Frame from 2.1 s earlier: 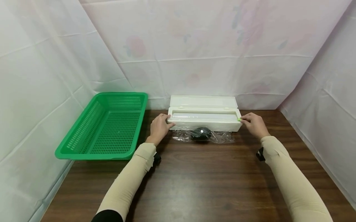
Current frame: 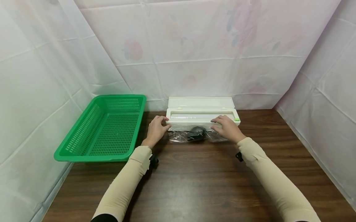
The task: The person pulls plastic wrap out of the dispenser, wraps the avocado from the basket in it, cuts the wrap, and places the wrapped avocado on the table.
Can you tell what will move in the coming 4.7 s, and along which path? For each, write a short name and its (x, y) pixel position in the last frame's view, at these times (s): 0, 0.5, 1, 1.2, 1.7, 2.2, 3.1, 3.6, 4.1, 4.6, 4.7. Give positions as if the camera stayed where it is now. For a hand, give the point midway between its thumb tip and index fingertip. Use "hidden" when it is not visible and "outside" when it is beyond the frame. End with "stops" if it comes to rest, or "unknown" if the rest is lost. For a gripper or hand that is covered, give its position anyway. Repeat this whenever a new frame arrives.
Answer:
left hand: (165, 123) (165, 124) (165, 125) (165, 125) (168, 130) (164, 131) (185, 129) (188, 135) stops
right hand: (207, 125) (198, 130) (194, 131) (193, 132) (195, 134) (196, 134) (194, 135) (194, 134) (193, 133) (195, 135) (196, 135)

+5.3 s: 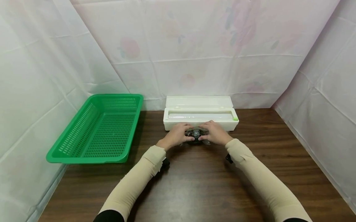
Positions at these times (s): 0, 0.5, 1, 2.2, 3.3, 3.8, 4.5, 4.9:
left hand: (190, 133) (190, 134) (189, 134) (185, 135) (182, 137) (179, 135) (184, 132) (187, 132)
right hand: (193, 133) (194, 135) (195, 135) (195, 135) (197, 134) (201, 134) (198, 133) (191, 130)

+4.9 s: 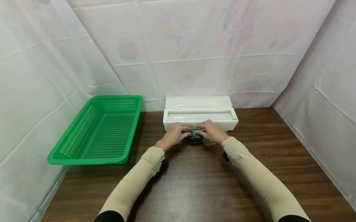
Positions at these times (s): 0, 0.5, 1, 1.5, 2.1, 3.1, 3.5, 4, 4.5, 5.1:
dark green avocado: (194, 136) (195, 138) (195, 140) (195, 141) (195, 139) (194, 137) (196, 132) (197, 129) (196, 130) (194, 134)
left hand: (187, 133) (187, 137) (188, 141) (188, 142) (189, 139) (187, 134) (185, 130) stops
right hand: (191, 130) (192, 136) (192, 141) (193, 143) (192, 140) (193, 138) (195, 135) stops

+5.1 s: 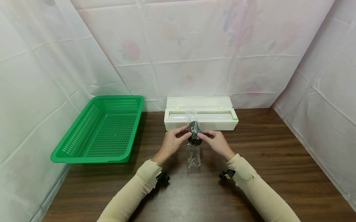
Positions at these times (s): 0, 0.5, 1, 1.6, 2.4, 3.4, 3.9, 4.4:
sheet of clear plastic wrap: (194, 141) (194, 142) (194, 142) (195, 144) (196, 147) stops

